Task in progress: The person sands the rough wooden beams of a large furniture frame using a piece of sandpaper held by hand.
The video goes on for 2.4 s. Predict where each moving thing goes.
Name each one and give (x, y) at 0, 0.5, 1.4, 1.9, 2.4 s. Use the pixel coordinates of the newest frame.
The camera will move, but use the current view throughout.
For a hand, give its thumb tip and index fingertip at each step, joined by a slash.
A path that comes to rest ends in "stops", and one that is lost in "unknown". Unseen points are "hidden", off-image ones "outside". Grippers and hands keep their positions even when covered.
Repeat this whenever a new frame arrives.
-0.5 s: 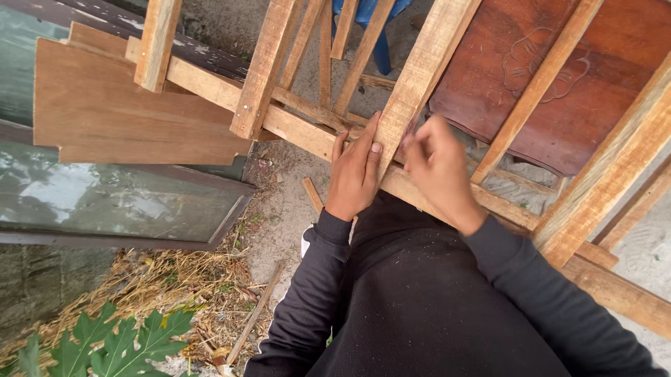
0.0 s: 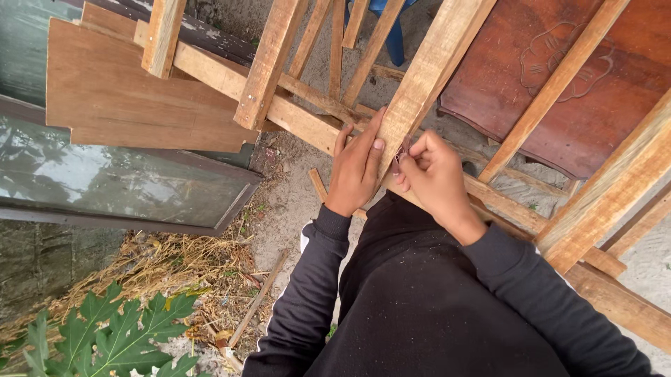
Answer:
small dark piece of sandpaper: (401, 157) (443, 85) (477, 25) (465, 15) hidden
left hand: (381, 139)/(382, 106) (386, 143)/(385, 104) (417, 109)/(424, 63) (429, 96)/(431, 47) (451, 63)/(455, 5)
right hand: (402, 157)/(411, 157) (445, 80)/(449, 85) (483, 21)/(480, 31) outside outside

